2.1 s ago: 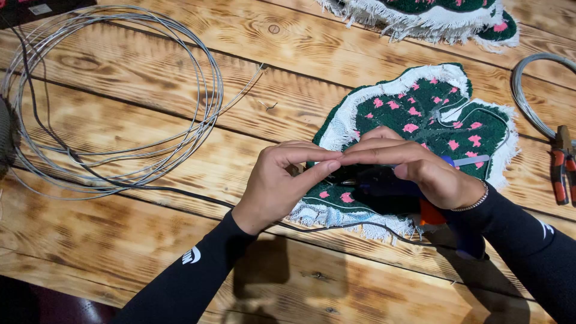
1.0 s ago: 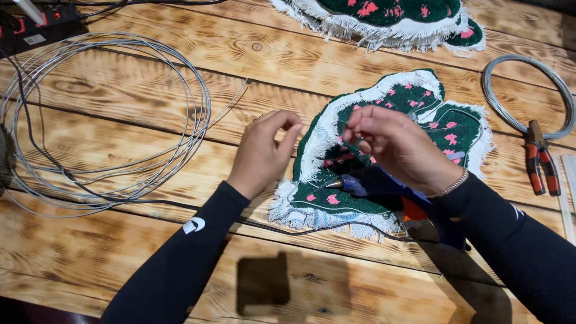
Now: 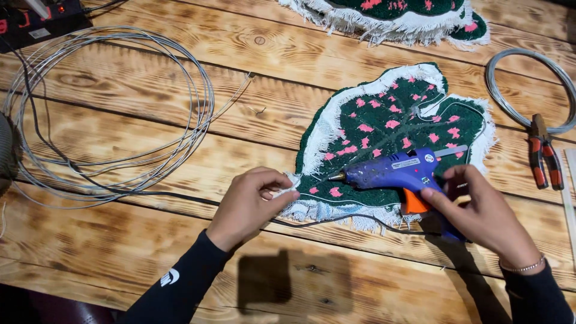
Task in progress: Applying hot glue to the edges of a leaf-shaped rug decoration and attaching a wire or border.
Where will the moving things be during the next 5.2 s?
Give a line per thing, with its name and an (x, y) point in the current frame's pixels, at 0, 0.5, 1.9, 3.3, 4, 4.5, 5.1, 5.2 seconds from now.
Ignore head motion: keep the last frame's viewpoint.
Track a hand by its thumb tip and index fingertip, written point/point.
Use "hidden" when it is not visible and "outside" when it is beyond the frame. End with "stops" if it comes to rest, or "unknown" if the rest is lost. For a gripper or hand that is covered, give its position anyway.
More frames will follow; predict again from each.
blue hot glue gun: (405, 171) (412, 170) (416, 148) (393, 134) (383, 137) (385, 138) (378, 140) (376, 141)
green leaf-shaped rug with pink spots and white fringe: (396, 140) (394, 139) (395, 126) (386, 113) stops
left hand: (296, 196)/(289, 188) (299, 202)/(294, 189) (293, 173)/(290, 162) (288, 174)/(283, 161) (285, 171)/(285, 160) (279, 170)/(284, 166) (283, 162)/(286, 163) (283, 162)/(286, 163)
right hand: (428, 195)/(444, 180) (434, 200)/(430, 203) (446, 182)/(430, 183) (415, 153)/(399, 147) (406, 156)/(380, 158) (408, 158)/(382, 158) (400, 159)/(377, 154) (396, 163)/(374, 156)

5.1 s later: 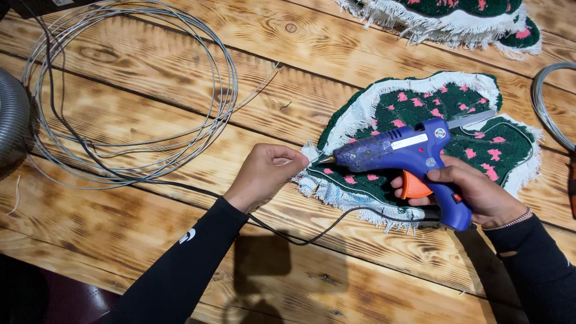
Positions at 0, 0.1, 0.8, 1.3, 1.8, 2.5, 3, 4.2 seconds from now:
blue hot glue gun: (408, 150) (406, 152) (403, 152) (400, 154) (404, 154) (409, 152) (416, 151) (419, 150)
right hand: (428, 173)/(402, 164) (424, 176)/(399, 167) (423, 178)/(405, 167) (419, 179)/(404, 172) (427, 179)/(412, 169) (431, 179)/(418, 171) (441, 179)/(427, 172) (444, 179)/(433, 174)

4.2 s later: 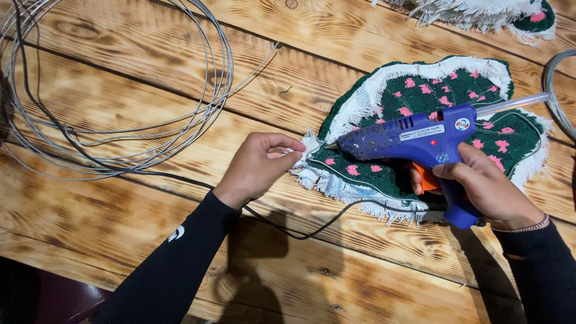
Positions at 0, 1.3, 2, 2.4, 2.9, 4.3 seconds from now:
blue hot glue gun: (421, 139) (424, 138) (417, 140) (413, 141) (410, 143) (418, 147)
right hand: (445, 168)/(434, 163) (445, 170)/(435, 161) (439, 171)/(428, 164) (433, 172)/(416, 166) (426, 175)/(408, 169) (441, 179)/(428, 169)

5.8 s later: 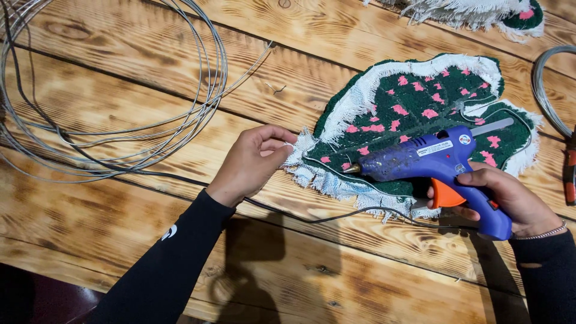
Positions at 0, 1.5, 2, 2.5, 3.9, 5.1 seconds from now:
blue hot glue gun: (430, 159) (394, 156) stops
green leaf-shaped rug with pink spots and white fringe: (419, 128) (391, 132) (403, 127) (407, 104) (417, 118) (422, 122)
left hand: (291, 150)/(296, 143) (299, 173)/(285, 148) (292, 159)/(304, 164) (287, 159)/(298, 162) (311, 144)/(305, 142) (314, 136)/(308, 139)
right hand: (463, 177)/(445, 175) (298, 139)/(291, 143) (302, 142)/(296, 136) (319, 154)/(307, 148) (349, 169)/(315, 154) (352, 181)/(322, 148)

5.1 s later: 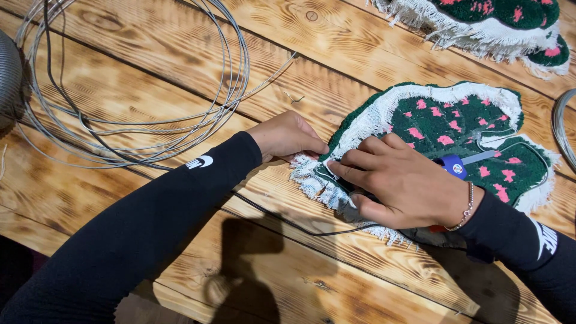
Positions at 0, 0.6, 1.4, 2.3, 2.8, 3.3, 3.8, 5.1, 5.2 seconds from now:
green leaf-shaped rug with pink spots and white fringe: (436, 148) (438, 147) (432, 136) (433, 138) (437, 129) (425, 153) (438, 142) (439, 150) (441, 151)
small white thread scrap: hidden hidden hidden hidden (338, 130) (306, 86) (306, 97) stops
left hand: (326, 151)/(320, 153) (318, 151)/(317, 156) (311, 151)/(308, 157) (308, 163)/(309, 162) (305, 175)/(310, 159) (304, 171)/(316, 165) (308, 170)/(317, 164) (321, 172)/(329, 179) (323, 172)/(327, 174)
right hand: (360, 201)/(334, 165) (360, 198)/(335, 164) (311, 158)/(317, 134) (339, 164)/(327, 150) (350, 135)/(346, 125) (317, 95)/(307, 82) (326, 180)/(315, 167) (348, 190)/(332, 178) (351, 192)/(334, 180)

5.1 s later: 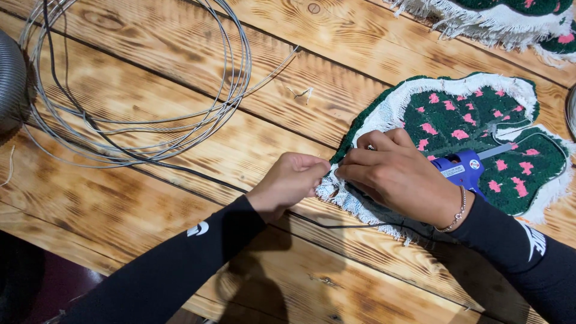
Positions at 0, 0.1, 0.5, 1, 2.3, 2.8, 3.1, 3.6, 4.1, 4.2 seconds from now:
green leaf-shaped rug with pink spots and white fringe: (447, 146) (449, 147) (453, 149) (453, 147) (457, 147) (459, 148) (458, 146) (458, 148) (462, 150) (462, 150)
left hand: (327, 168)/(335, 176) (328, 168)/(333, 170) (335, 171)/(333, 170) (335, 173)/(335, 169) (335, 165)/(337, 168) (335, 166)/(339, 168) (335, 167)/(339, 168) (336, 168)/(341, 166) (338, 154)/(350, 152) (339, 154)/(351, 154)
right hand: (354, 187)/(338, 174) (357, 188)/(340, 176) (358, 193)/(342, 179) (345, 195)/(339, 182) (357, 215)/(350, 177) (357, 216)/(349, 174) (366, 208)/(357, 176) (361, 205)/(355, 172) (372, 204)/(362, 171) (370, 206)/(361, 172)

